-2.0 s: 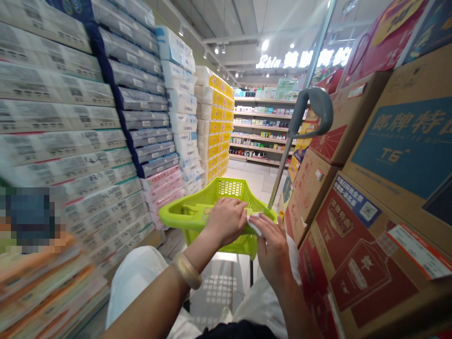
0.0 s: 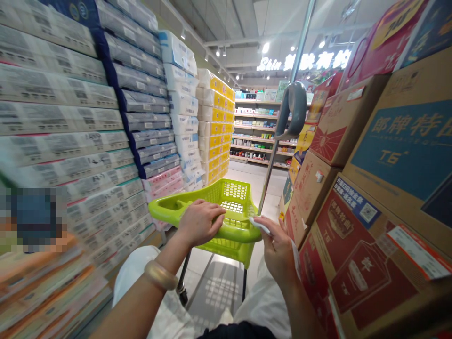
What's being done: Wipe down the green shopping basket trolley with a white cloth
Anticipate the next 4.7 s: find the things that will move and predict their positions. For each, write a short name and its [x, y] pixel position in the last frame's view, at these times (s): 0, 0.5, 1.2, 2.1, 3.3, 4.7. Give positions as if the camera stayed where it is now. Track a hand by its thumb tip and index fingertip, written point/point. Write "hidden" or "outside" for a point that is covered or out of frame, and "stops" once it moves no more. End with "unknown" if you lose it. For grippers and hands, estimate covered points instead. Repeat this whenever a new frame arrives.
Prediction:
white cloth: [258, 225] [254, 230] [259, 228] [233, 244] [221, 227] [215, 239]
left hand: [223, 216]/[226, 215] [217, 214]/[219, 216] [211, 213]/[216, 207] [226, 216]/[230, 198] [217, 228]/[222, 219] unknown
right hand: [260, 228]/[252, 222] [257, 234]/[250, 227] [259, 232]/[254, 225] [234, 244]/[224, 237] [223, 231]/[215, 220] [213, 248]/[209, 227]

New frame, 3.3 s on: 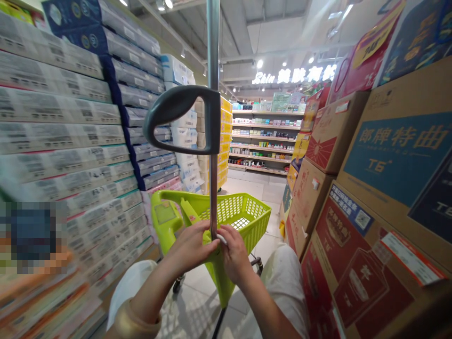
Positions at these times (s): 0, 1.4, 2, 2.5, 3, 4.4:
green shopping trolley: [213, 232] hidden [212, 237] [210, 238] [210, 240] [209, 242]
white cloth: [222, 238] [215, 251] [213, 249] [219, 244] [218, 247] [222, 248]
right hand: [223, 242]/[215, 232] [213, 261]/[210, 239] [223, 258]/[211, 244] [223, 253]/[212, 240] [222, 257]/[210, 243] [224, 265]/[214, 253]

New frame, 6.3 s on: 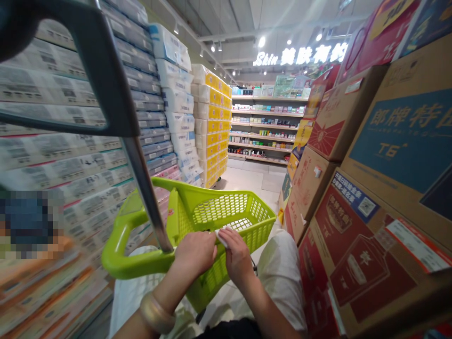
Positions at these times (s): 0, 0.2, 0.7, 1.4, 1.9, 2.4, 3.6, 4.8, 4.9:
white cloth: [222, 236] [236, 231] [229, 233] [230, 234] [237, 232] stops
left hand: [214, 246]/[211, 246] [214, 244]/[210, 247] [212, 246]/[209, 249] [213, 246]/[208, 250] [212, 246]/[208, 249] [213, 245]/[206, 248] [209, 242]/[199, 247] [210, 235]/[199, 241] [209, 234]/[199, 240]
right hand: [230, 244]/[219, 232] [238, 240]/[226, 229] [234, 241]/[222, 230] [234, 242]/[222, 231] [238, 241]/[226, 230] [237, 243]/[226, 231] [237, 244]/[226, 231] [240, 240]/[230, 228] [241, 240]/[230, 228]

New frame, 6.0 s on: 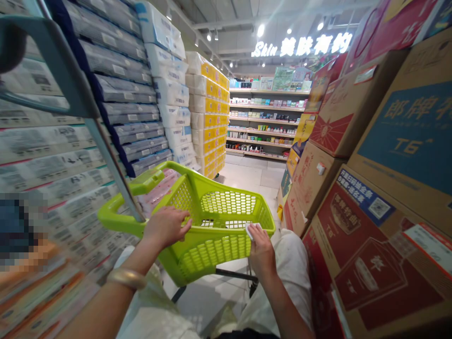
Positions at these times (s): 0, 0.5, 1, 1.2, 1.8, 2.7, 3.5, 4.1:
green shopping trolley: [199, 224] [196, 220] [196, 220] [197, 219] [194, 219] stops
white cloth: [251, 231] [244, 230] [248, 231] [246, 231] [251, 234] [246, 240] [248, 237] [258, 239]
left hand: [192, 221]/[188, 221] [216, 245]/[222, 228] [216, 247]/[223, 226] [218, 248]/[223, 227] [216, 248]/[225, 228] [212, 249]/[221, 231] [214, 247]/[222, 231] [215, 244]/[222, 228]
right hand: [252, 240]/[243, 226] [249, 242]/[239, 228] [252, 240]/[243, 227] [249, 241]/[240, 227] [254, 244]/[246, 229] [252, 252]/[241, 237] [251, 249]/[242, 233] [261, 250]/[253, 235]

